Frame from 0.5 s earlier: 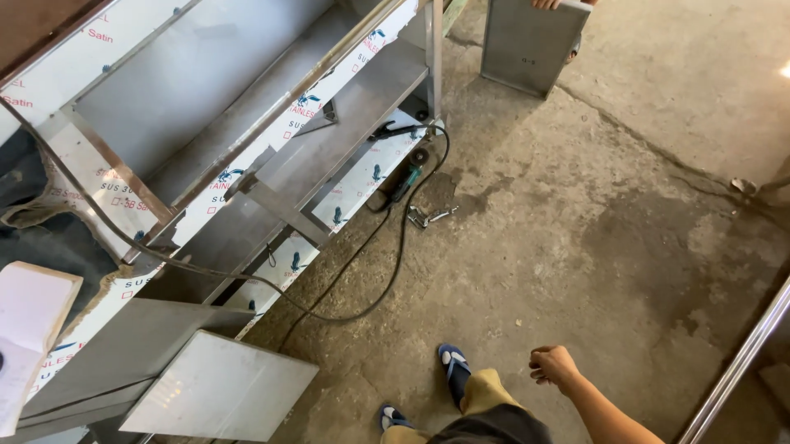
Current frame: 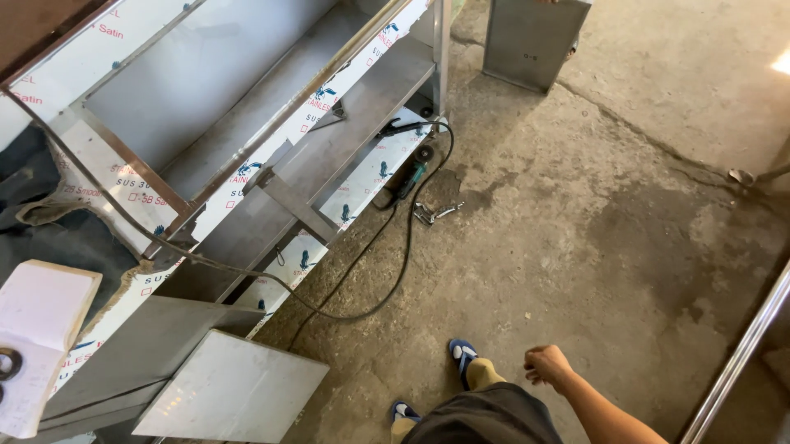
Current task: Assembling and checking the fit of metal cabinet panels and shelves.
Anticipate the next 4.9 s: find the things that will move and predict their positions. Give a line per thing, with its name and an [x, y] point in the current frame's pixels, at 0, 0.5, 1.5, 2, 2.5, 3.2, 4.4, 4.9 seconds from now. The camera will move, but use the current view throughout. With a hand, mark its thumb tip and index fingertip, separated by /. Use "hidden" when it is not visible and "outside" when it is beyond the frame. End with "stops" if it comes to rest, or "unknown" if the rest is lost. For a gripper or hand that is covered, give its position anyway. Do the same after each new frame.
light steel door panel: [235, 392] [235, 392] [235, 392] [252, 377] [262, 378] [226, 391] [365, 255] [314, 236]
grey steel door panel: [130, 358] [130, 358] [130, 358] hidden hidden hidden hidden [165, 328]
right hand: [529, 358]/[523, 358] [532, 374]/[527, 372] [496, 359]/[493, 360] [448, 335]/[452, 338] [445, 401]/[449, 402] [213, 365]/[238, 341] [362, 251]/[368, 245] [313, 221]/[315, 213]

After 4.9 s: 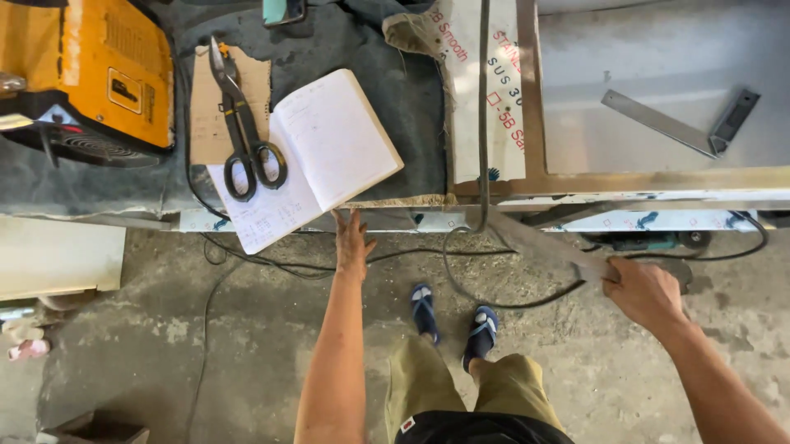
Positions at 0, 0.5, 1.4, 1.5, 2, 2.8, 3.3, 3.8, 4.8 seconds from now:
light steel door panel: [549, 249] [486, 227] [492, 219] [496, 219] [500, 224] [505, 218] [509, 216] [504, 222] [510, 235]
grey steel door panel: [377, 222] [360, 221] [371, 218] [374, 217] [374, 220] [365, 221] [363, 220] [363, 225] [348, 237]
left hand: [354, 205]/[330, 207] [389, 214]/[346, 210] [404, 211]/[366, 211] [405, 212]/[369, 212] [373, 208]/[381, 201] [359, 205]/[392, 197] [359, 206]/[392, 196] [366, 209]/[399, 195] [431, 218]/[427, 194]
right hand: [604, 283]/[611, 273] [554, 246]/[562, 242] [544, 229]/[546, 215] [546, 229]/[544, 209] [584, 212]/[574, 206] [647, 203]/[586, 202] [654, 186]/[591, 186] [650, 181]/[599, 198] outside

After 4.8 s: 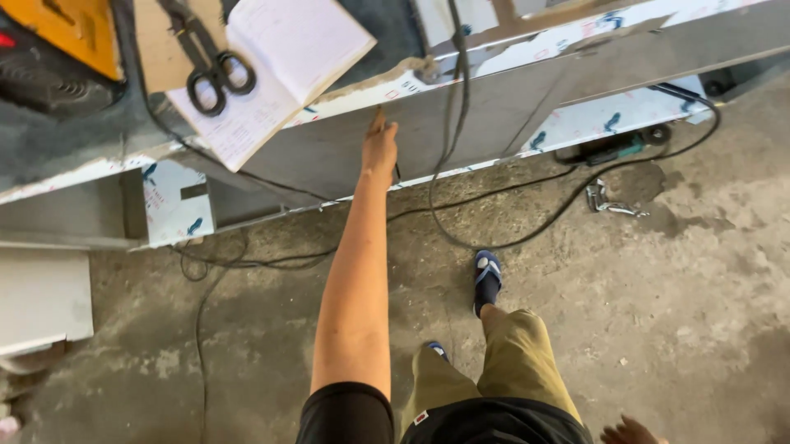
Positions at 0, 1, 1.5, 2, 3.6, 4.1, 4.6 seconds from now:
light steel door panel: [475, 123] [431, 122] hidden hidden [474, 109] [482, 142] [492, 181]
grey steel door panel: [315, 160] [294, 169] [318, 163] [300, 141] [303, 167] [308, 169] [308, 160]
left hand: [395, 124]/[385, 105] [372, 153]/[357, 138] [377, 173]/[370, 167] [402, 185]/[397, 178] [391, 163]/[373, 149] [394, 161]/[369, 143] [414, 163]/[399, 143]
right hand: [634, 410]/[613, 418] [500, 126]/[512, 109] unknown

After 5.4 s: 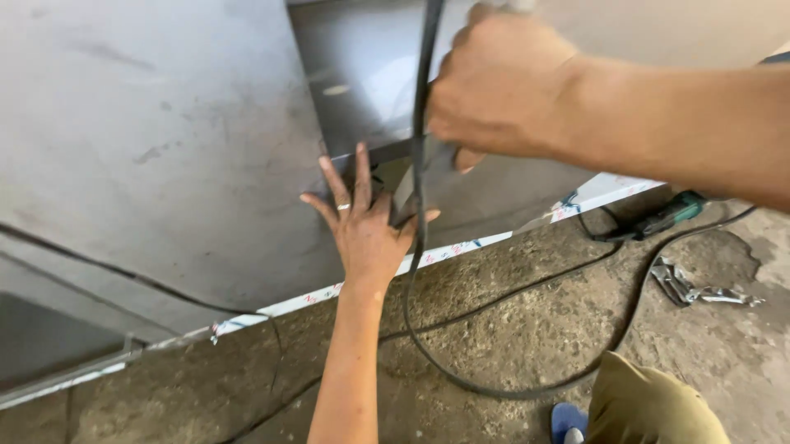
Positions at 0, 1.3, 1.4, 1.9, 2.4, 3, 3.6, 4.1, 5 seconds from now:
light steel door panel: [543, 173] [523, 80] [514, 81] [463, 111] [450, 116] [417, 100] [417, 76] [439, 73] [454, 90]
grey steel door panel: [167, 154] [110, 140] [116, 134] [124, 145] [148, 132] [178, 179] [181, 158] [220, 125] [220, 125]
left hand: [438, 217]/[397, 197] [409, 229]/[365, 191] [403, 226]/[358, 182] [381, 223]/[338, 191] [388, 225]/[335, 194] [385, 224]/[340, 194] [386, 223]/[348, 192] [363, 95]/[320, 30] [377, 75]/[318, 3]
right hand: [479, 170]/[510, 106] [618, 133]/[602, 137] [613, 122]/[591, 135] [584, 123]/[570, 137] [562, 120]/[585, 142] [573, 116]/[610, 117] [546, 155]/[547, 122] [552, 152]/[547, 114] [557, 150]/[551, 112]

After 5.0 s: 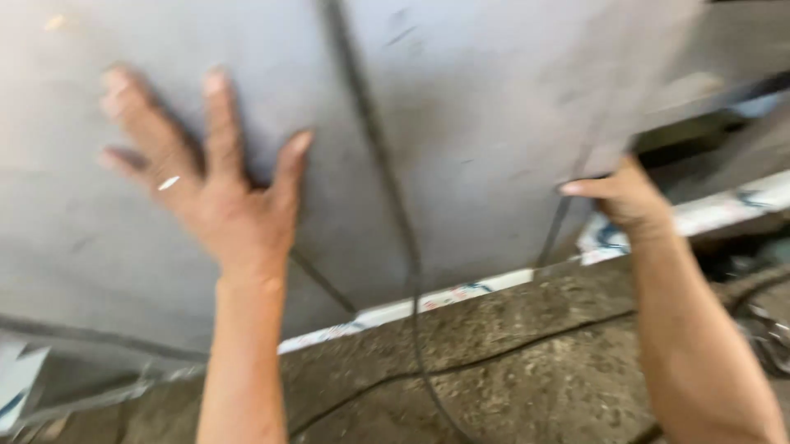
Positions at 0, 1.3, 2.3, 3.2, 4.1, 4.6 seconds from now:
light steel door panel: [420, 136] [381, 122] [404, 108] [408, 108] [415, 121] [411, 131]
grey steel door panel: [99, 228] [164, 211] [210, 248] [201, 238] [232, 280] [233, 289]
left hand: [305, 140]/[214, 79] [346, 242]/[277, 201] [336, 245]/[267, 202] [339, 244]/[271, 199] [342, 247]/[268, 208] [341, 249]/[268, 209]
right hand: [568, 189]/[568, 140] [540, 203]/[555, 168] [529, 211]/[591, 180] [529, 214]/[590, 182] [536, 216]/[573, 191] [531, 222]/[583, 194]

